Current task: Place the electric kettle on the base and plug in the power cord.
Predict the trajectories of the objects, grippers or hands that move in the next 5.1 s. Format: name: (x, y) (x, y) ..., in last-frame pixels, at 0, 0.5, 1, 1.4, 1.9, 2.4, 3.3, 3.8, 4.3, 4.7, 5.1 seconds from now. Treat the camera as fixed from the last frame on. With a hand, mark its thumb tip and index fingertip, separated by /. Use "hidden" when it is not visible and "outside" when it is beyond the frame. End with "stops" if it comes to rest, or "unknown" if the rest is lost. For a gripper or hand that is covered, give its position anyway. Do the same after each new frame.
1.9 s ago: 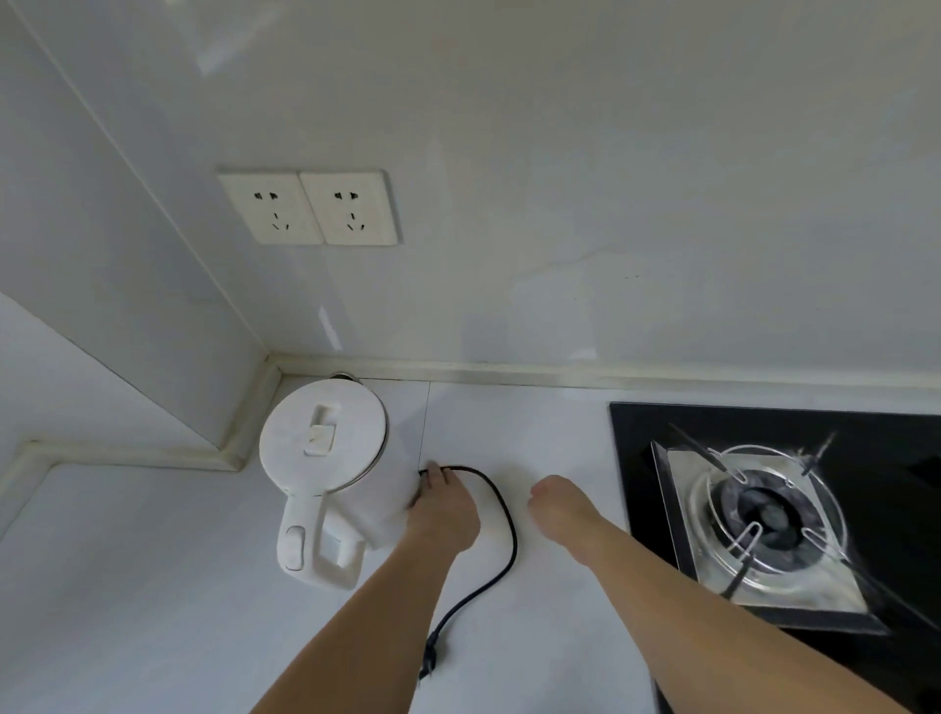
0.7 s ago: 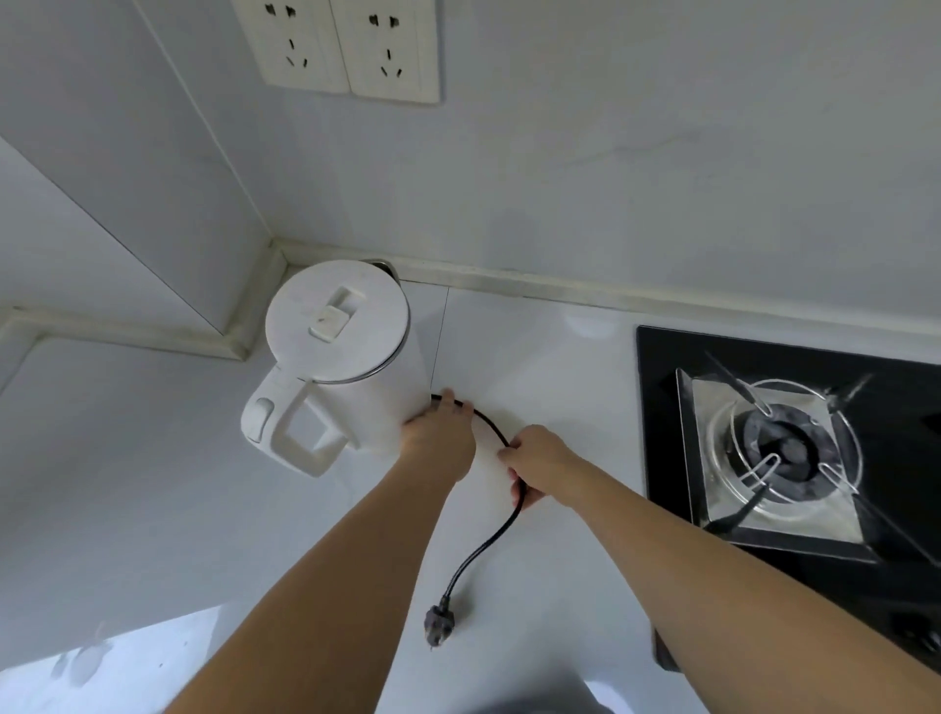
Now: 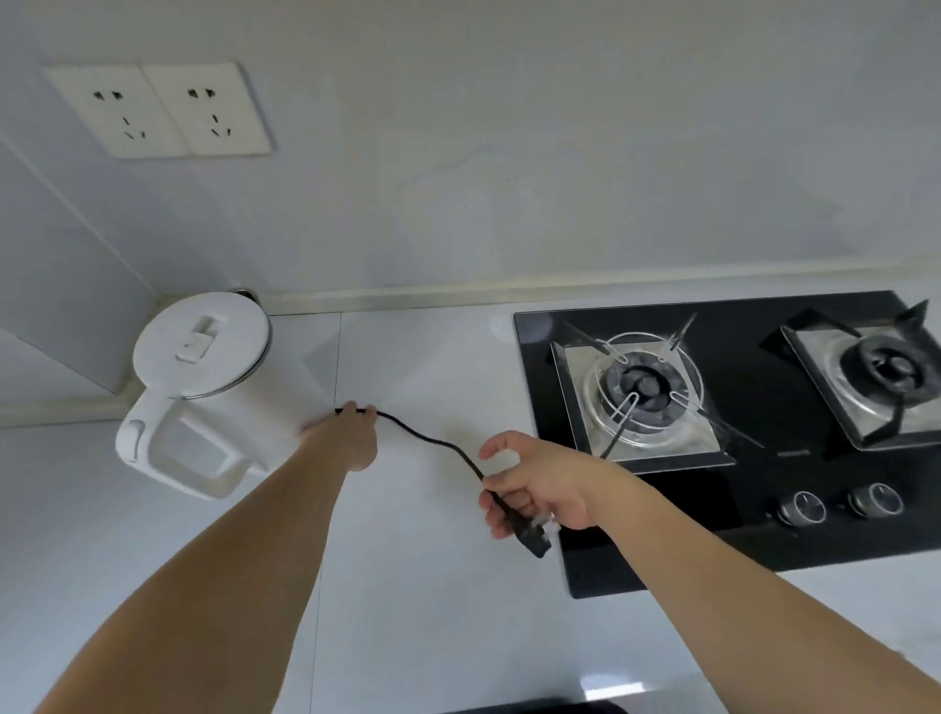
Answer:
black power plug with cord: (531, 536) (443, 324) (314, 310) (315, 291) (264, 225) (227, 167) (206, 141) (210, 136) stops
left hand: (348, 435)/(369, 403) (306, 430)/(331, 386) (293, 308)/(298, 279) (300, 288)/(308, 276) (257, 229)/(268, 223) (210, 175)/(233, 163) (188, 150)/(215, 136) (198, 146)/(210, 152) (196, 137)/(211, 145) (202, 133)/(213, 155) (205, 134)/(215, 155)
right hand: (483, 485)/(477, 471) (443, 352)/(432, 350) (356, 333)/(351, 347) (354, 326)/(350, 340) (288, 233)/(295, 233) (258, 173)/(250, 170) (230, 149)/(231, 150) (233, 142)/(259, 169) (230, 137)/(257, 164) stops

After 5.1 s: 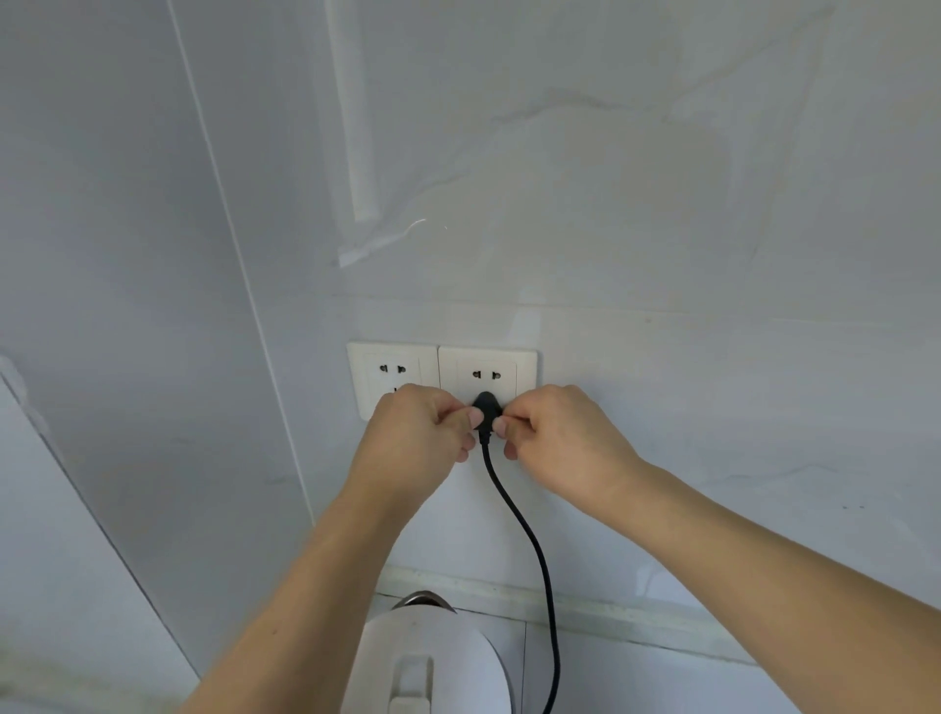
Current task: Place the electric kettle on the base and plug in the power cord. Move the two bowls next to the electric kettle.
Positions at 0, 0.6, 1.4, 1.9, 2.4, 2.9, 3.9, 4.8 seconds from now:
left hand: (472, 411)/(477, 434) (468, 409)/(469, 435) (492, 438)/(460, 440) outside unknown
right hand: (499, 415)/(510, 445) (502, 412)/(511, 440) (605, 468)/(622, 414) unknown

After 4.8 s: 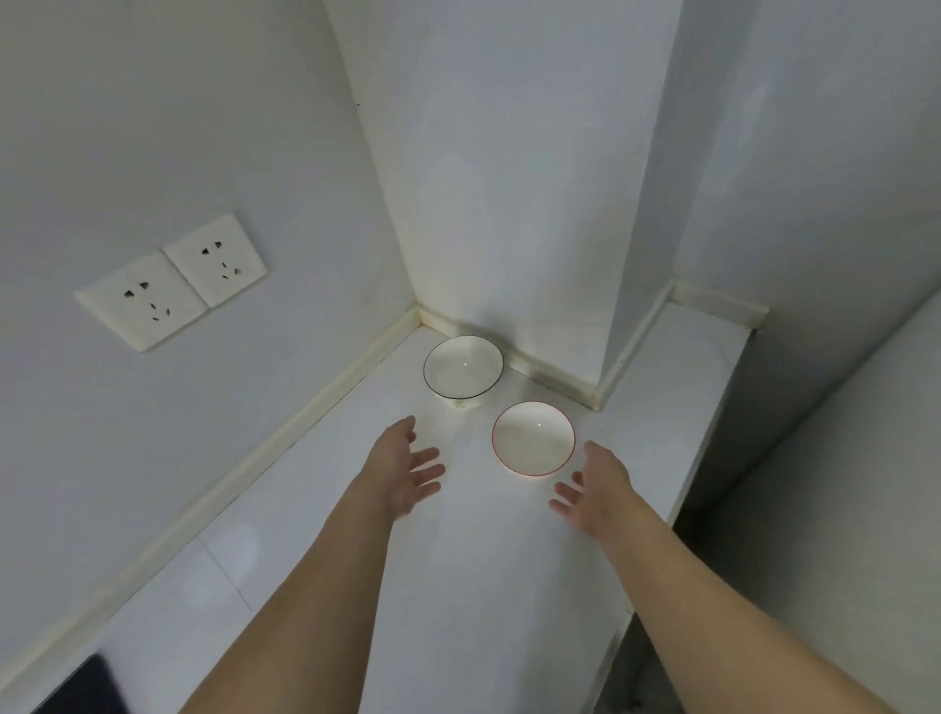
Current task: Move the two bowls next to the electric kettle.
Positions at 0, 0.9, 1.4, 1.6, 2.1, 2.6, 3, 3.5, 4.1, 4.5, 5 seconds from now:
white bowl with black rim: (463, 369) (451, 379) (360, 449) (301, 524) outside hidden hidden hidden hidden hidden hidden
white bowl with red rim: (532, 440) (540, 429) (516, 467) (473, 524) outside outside hidden hidden hidden hidden hidden
left hand: (414, 420)/(422, 435) (431, 406)/(440, 411) (328, 502)/(342, 501) (256, 602)/(273, 594) outside unknown
right hand: (582, 443)/(579, 448) (580, 432)/(570, 427) (563, 473)/(556, 466) (525, 533)/(518, 517) outside outside unknown

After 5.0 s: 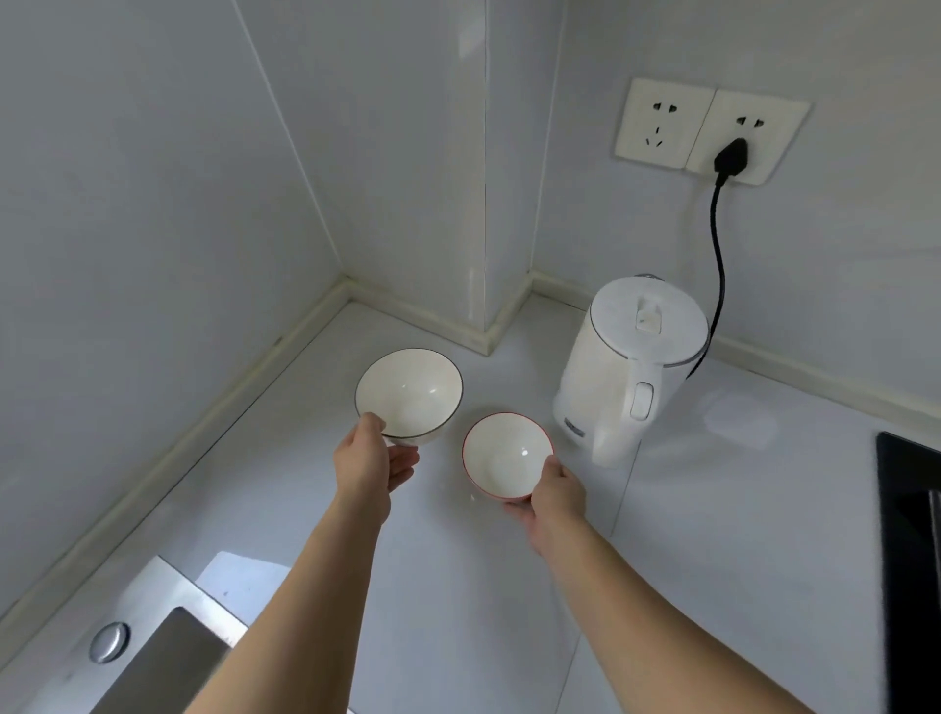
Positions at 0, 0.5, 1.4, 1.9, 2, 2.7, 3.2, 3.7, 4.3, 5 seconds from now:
white bowl with black rim: (409, 395) (421, 376) stops
white bowl with red rim: (507, 456) (494, 432) (485, 423) stops
left hand: (378, 426)/(386, 427) (393, 405)/(403, 404) (391, 396)/(403, 393) (381, 410)/(393, 422) (384, 419)/(393, 431) (568, 374)/(577, 388) (657, 304)/(659, 301) (554, 377)/(580, 395) (552, 388)/(579, 410) (733, 425)/(720, 402)
right hand: (546, 460)/(534, 453) (529, 435)/(520, 429) (522, 423)/(513, 418) (531, 435)/(522, 442) (542, 448)/(534, 455) (741, 453)/(714, 452) (795, 391)/(763, 388) (690, 385)/(662, 407) (667, 383)/(653, 397) (802, 344)/(794, 348)

